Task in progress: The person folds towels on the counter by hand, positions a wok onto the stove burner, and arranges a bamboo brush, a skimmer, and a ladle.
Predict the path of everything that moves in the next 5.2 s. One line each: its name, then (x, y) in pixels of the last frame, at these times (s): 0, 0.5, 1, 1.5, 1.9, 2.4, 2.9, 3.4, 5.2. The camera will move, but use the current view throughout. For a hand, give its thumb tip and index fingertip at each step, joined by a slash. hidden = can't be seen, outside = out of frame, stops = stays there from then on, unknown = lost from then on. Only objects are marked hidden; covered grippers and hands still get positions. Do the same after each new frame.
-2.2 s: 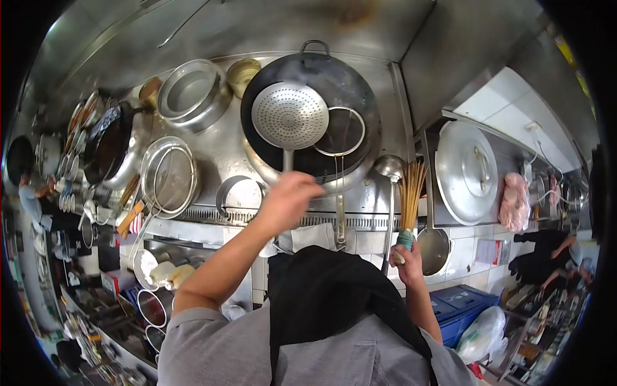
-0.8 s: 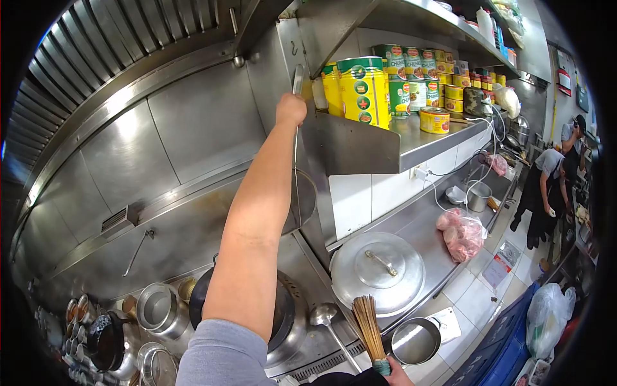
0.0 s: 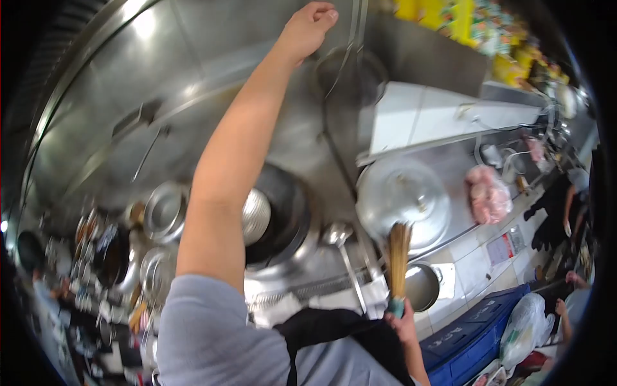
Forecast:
perforated metal skimmer: (253, 217) (246, 217) (209, 264) (216, 285) (208, 280) stops
bamboo wok brush: (398, 270) (350, 253) (310, 245) (304, 246) (326, 265) (334, 271) (331, 274) (330, 277) (336, 274)
black wok: (272, 214) (272, 214) (272, 214) (272, 214) (272, 214) (262, 217) (261, 215) (261, 215) (254, 215)
left hand: (332, 17)/(329, 15) (245, 274)/(236, 267) (217, 338)/(209, 324) (225, 341)/(219, 332) (233, 277)/(232, 267) (260, 272)/(259, 263) (248, 261)/(246, 254) (267, 263)/(264, 263) (85, 12)/(91, 9)
right hand: (386, 315)/(396, 300) (351, 297)/(356, 283) (318, 286)/(323, 272) (311, 285)/(316, 272) (326, 301)/(332, 292) (331, 306)/(338, 298) (331, 311)/(337, 302) (329, 312)/(336, 302) (344, 313)/(349, 297)

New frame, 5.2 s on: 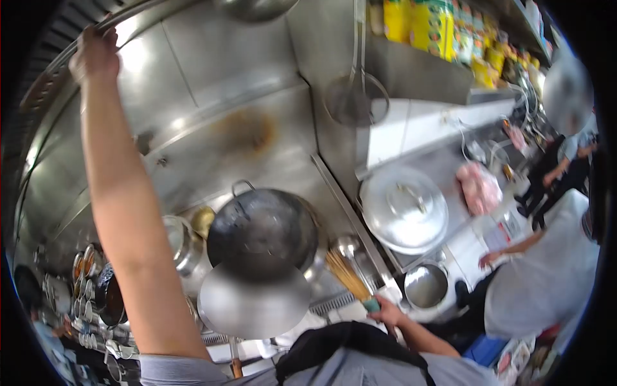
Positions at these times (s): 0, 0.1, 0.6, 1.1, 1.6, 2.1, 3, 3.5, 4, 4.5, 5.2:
bamboo wok brush: (353, 283) (352, 285) (351, 295) (341, 287) (368, 300) (356, 313) (362, 302) (345, 283) (420, 249) (455, 273) (467, 262)
steel ladle with wooden handle: (346, 247) (346, 247) (346, 247) (346, 247) (346, 247) (346, 247) (336, 217) (281, 198) (247, 212) outside hidden
shiny steel ladle with wooden handle: (255, 6) (257, 71) (201, 269) (201, 297) (211, 313) (218, 305) (250, 251) (282, 231) stops
left hand: (99, 22)/(103, 20) (105, 58)/(108, 59) (137, 196)/(135, 191) (125, 261)/(120, 251) (166, 294)/(161, 289) (205, 289)/(200, 282) (193, 275)/(189, 276) (313, 284)/(314, 268) (285, 224)/(289, 219) unknown
right hand: (367, 317)/(368, 302) (367, 318)/(370, 301) (366, 324)/(371, 307) (354, 308)/(364, 297) (382, 331)/(388, 314) (374, 342)/(375, 331) (374, 340)/(377, 325) (369, 335)/(354, 320) (420, 310)/(400, 283) (435, 309)/(432, 300) (445, 297)/(449, 287)

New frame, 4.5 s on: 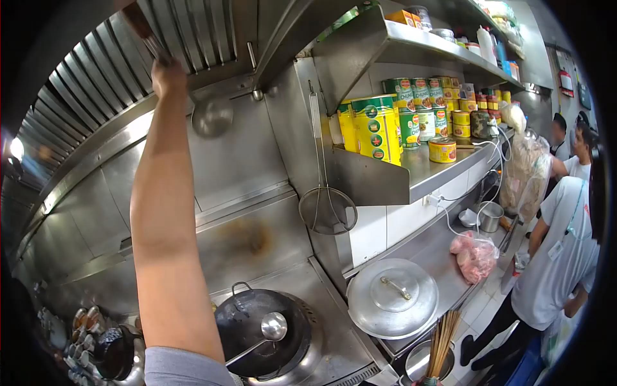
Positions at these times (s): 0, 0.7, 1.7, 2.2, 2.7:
bamboo wok brush: (441, 349) (455, 336) (443, 324) (423, 338) (423, 338)
left hand: (176, 57)/(173, 60) (209, 16)/outside (208, 382)/(195, 365) (192, 385)/(190, 383) outside
right hand: (425, 385)/(423, 378) (438, 372)/(442, 362) (448, 324)/(455, 317) outside outside/(273, 381)

